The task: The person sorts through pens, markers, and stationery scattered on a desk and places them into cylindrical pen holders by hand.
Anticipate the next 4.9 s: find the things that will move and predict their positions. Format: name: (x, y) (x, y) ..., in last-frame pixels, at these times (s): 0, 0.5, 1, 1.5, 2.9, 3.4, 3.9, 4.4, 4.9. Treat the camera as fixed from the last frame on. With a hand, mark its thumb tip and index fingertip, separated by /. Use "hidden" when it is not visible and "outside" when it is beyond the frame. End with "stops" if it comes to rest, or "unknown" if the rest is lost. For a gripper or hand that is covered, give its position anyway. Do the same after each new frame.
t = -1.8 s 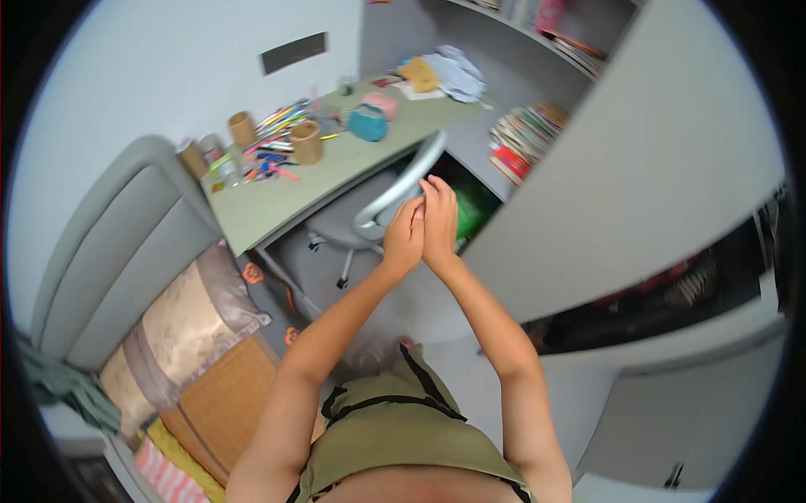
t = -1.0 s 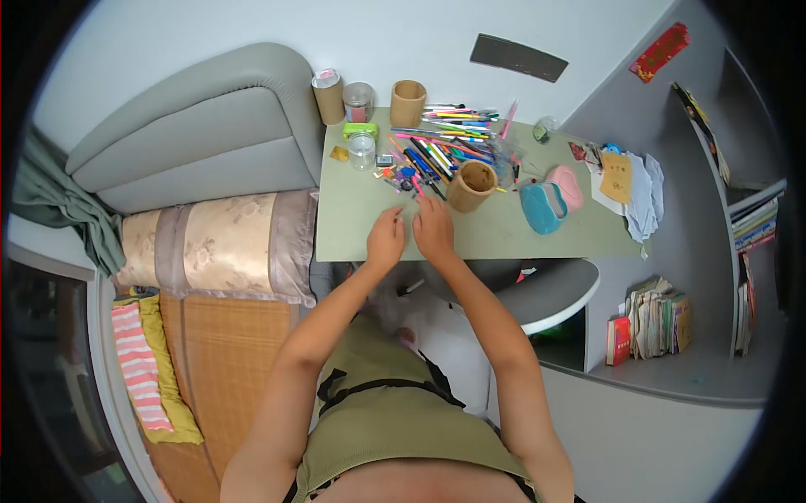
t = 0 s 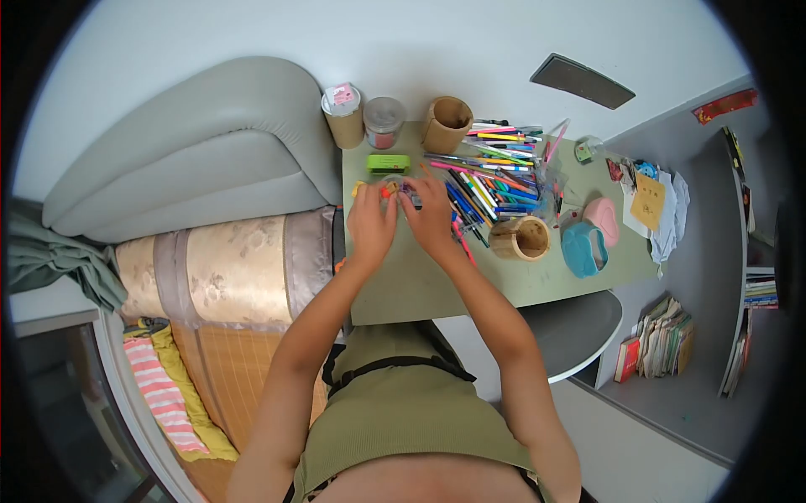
blue marker cap: hidden (445, 216) (454, 212) (435, 198) (396, 189) stops
small orange cap: (385, 192) (403, 193) stops
left hand: (394, 197)/(385, 185) (439, 229)/(439, 219) (447, 242)/(446, 229) (435, 263)/(430, 247) (421, 230)/(424, 220) (423, 228)/(423, 218) (390, 197)/(386, 188) (431, 247)/(433, 239) (431, 240)/(430, 236)
right hand: (402, 197)/(407, 181) (454, 218)/(458, 206) (458, 217)/(464, 207) (438, 207)/(444, 195) (431, 235)/(435, 226) (434, 226)/(436, 220) (402, 189)/(405, 179) (459, 231)/(463, 226) (442, 226)/(450, 220)

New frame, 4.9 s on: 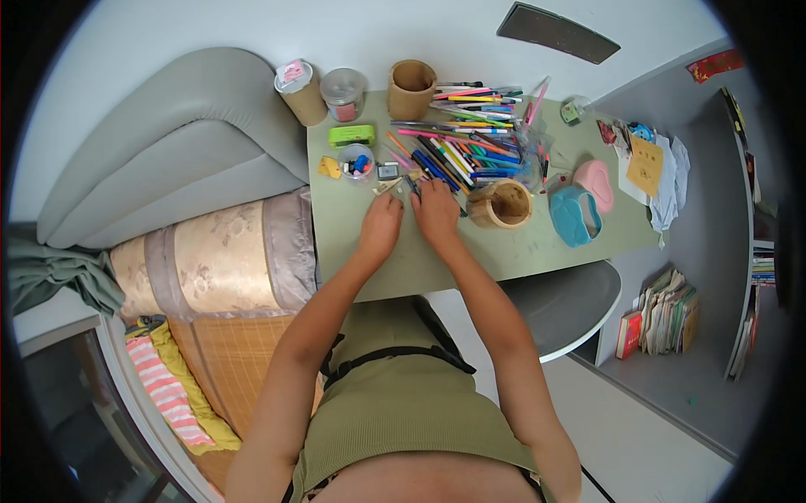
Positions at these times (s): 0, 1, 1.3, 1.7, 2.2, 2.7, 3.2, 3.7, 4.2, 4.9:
left hand: (402, 212)/(400, 208) (361, 183)/(357, 173) (416, 222)/(419, 213) (425, 220)/(435, 212) (424, 216)/(428, 210) (402, 218)/(404, 212) (349, 163)/(339, 154) (392, 196)/(395, 186) (384, 196)/(384, 187) (372, 198)/(376, 189)
right hand: (414, 197)/(422, 189) (386, 167)/(389, 156) (443, 199)/(444, 191) (449, 218)/(450, 213) (438, 218)/(444, 213) (436, 211)/(440, 207) (358, 157)/(362, 145) (417, 179)/(415, 164) (419, 181)/(422, 169) (406, 178)/(411, 163)

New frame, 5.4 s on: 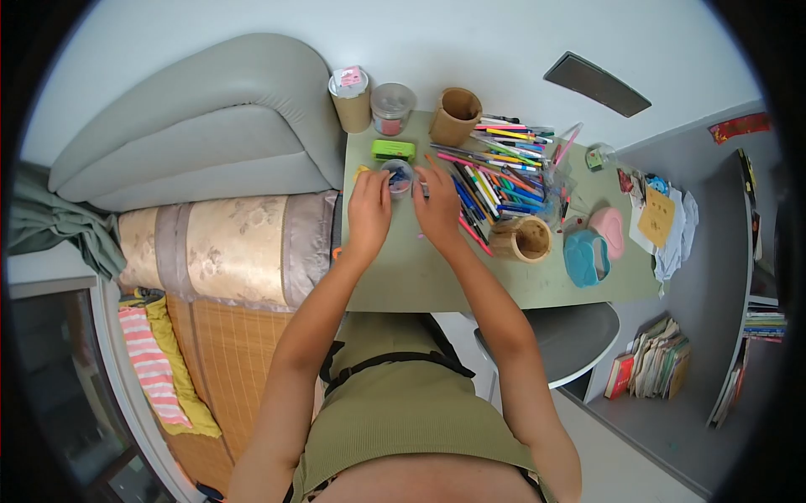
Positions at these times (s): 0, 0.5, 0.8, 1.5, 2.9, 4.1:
small gray rectangular sharpener: (422, 190) (422, 190) (422, 190) (422, 190) (418, 204) (430, 209)
left hand: (386, 182)/(386, 172) (413, 203)/(415, 195) (429, 219)/(428, 214) (420, 219)/(417, 213) (401, 214)/(402, 203) (404, 222)/(396, 220)
right hand: (414, 185)/(419, 169) (448, 200)/(447, 192) (444, 210)/(443, 201) (436, 209)/(437, 204) (424, 208)/(420, 195) (440, 194)/(441, 185)

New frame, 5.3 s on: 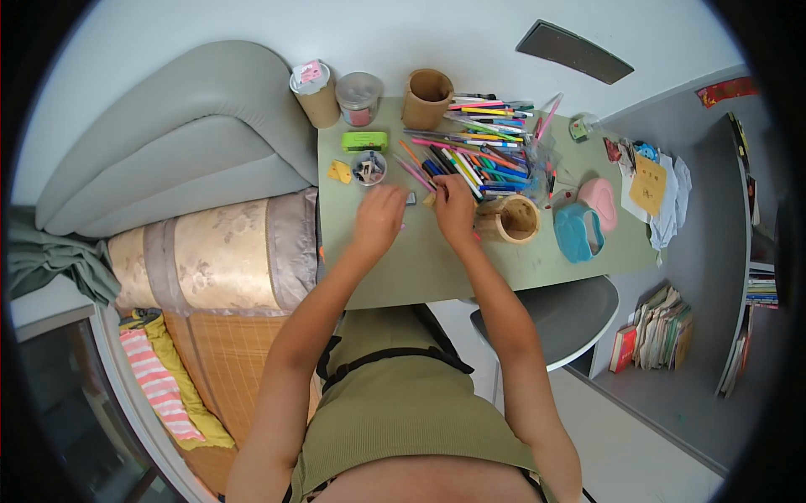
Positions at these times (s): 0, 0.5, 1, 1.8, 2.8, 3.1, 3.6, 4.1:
small gray rectangular sharpener: (411, 197) hidden hidden hidden hidden (402, 196) (401, 202) (384, 205)
left hand: (404, 201)/(406, 191) (409, 202)/(411, 192) (418, 204)/(417, 201) (364, 175)/(363, 163) (410, 204)/(411, 188) (400, 210)/(395, 194) (402, 214)/(393, 200) (389, 216)/(378, 203)
right hand: (439, 187)/(437, 179) (437, 206)/(431, 194) (442, 200)/(444, 196) (384, 171)/(386, 164) (432, 187)/(434, 184) (427, 191)/(429, 188) (428, 185)/(430, 183) (404, 177)/(404, 164)

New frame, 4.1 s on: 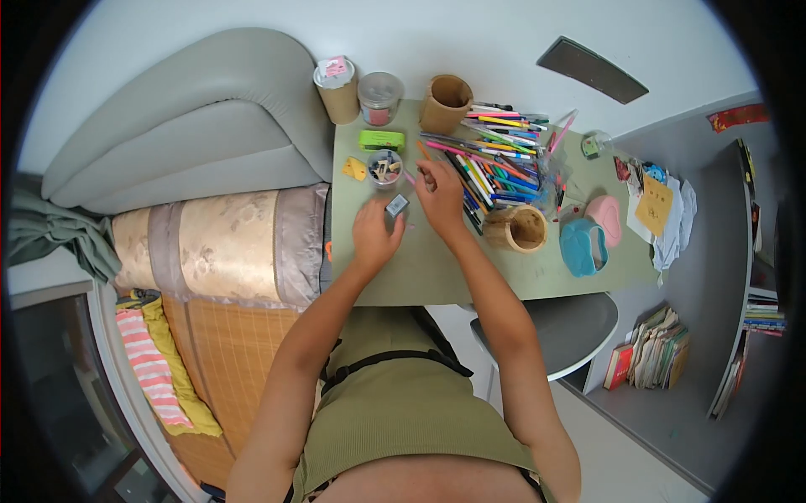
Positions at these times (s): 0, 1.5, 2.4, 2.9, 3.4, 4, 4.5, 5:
small clear plastic cup: (384, 169) (384, 169) (384, 169) (385, 166) (385, 168) (384, 73) (375, 64) (374, 69)
small gray rectangular sharpener: (397, 205) (384, 168) (384, 168) (384, 168) (384, 168) (384, 168) (384, 168) hidden
left hand: (400, 216)/(391, 202) (424, 221)/(426, 211) (381, 191)/(378, 184) (371, 180)/(365, 166) (365, 185)/(362, 163) (360, 122)/(353, 100) (366, 120)/(358, 97) (395, 183)/(400, 172)
right hand: (419, 178)/(419, 166) (453, 206)/(456, 199) (393, 165)/(397, 158) (401, 166)/(402, 150) (379, 191)/(398, 154) (375, 89)/(400, 59) (369, 86)/(395, 53) (427, 163)/(433, 149)

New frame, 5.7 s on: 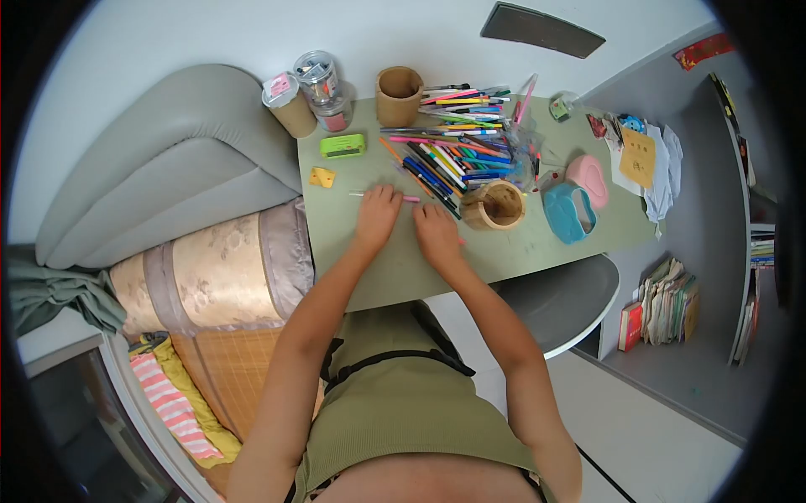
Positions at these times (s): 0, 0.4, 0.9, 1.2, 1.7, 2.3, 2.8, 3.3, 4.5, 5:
light bamboo pen holder: (494, 205) (494, 205) (507, 204) (497, 204) (556, 227) (552, 224) (544, 224) stops
light pink pen: (392, 196) (477, 170) (499, 189) (559, 229) stops
neon pink marker: (470, 203) (506, 192) (509, 203) (551, 235) stops
orange pencil: (394, 155) (394, 155) (394, 155) (394, 155) (394, 155) (394, 155) (394, 155) (394, 155) (420, 116) (410, 69)
left hand: (394, 207)/(397, 194) (470, 173)/(467, 160) (492, 197)/(493, 180) (472, 205)/(476, 190) (532, 223)/(536, 207) (529, 219)/(532, 207) (425, 193)/(430, 182) (396, 175)/(401, 160) (395, 152)/(390, 143) (391, 89)/(383, 80)
right hand: (421, 225)/(418, 213) (521, 185)/(534, 171) (509, 205)/(532, 187) (486, 217)/(531, 190) (544, 233)/(586, 222) (546, 232)/(588, 221) (451, 198)/(461, 182) (425, 185)/(430, 179) (417, 141)/(431, 140) (404, 82)/(418, 71)

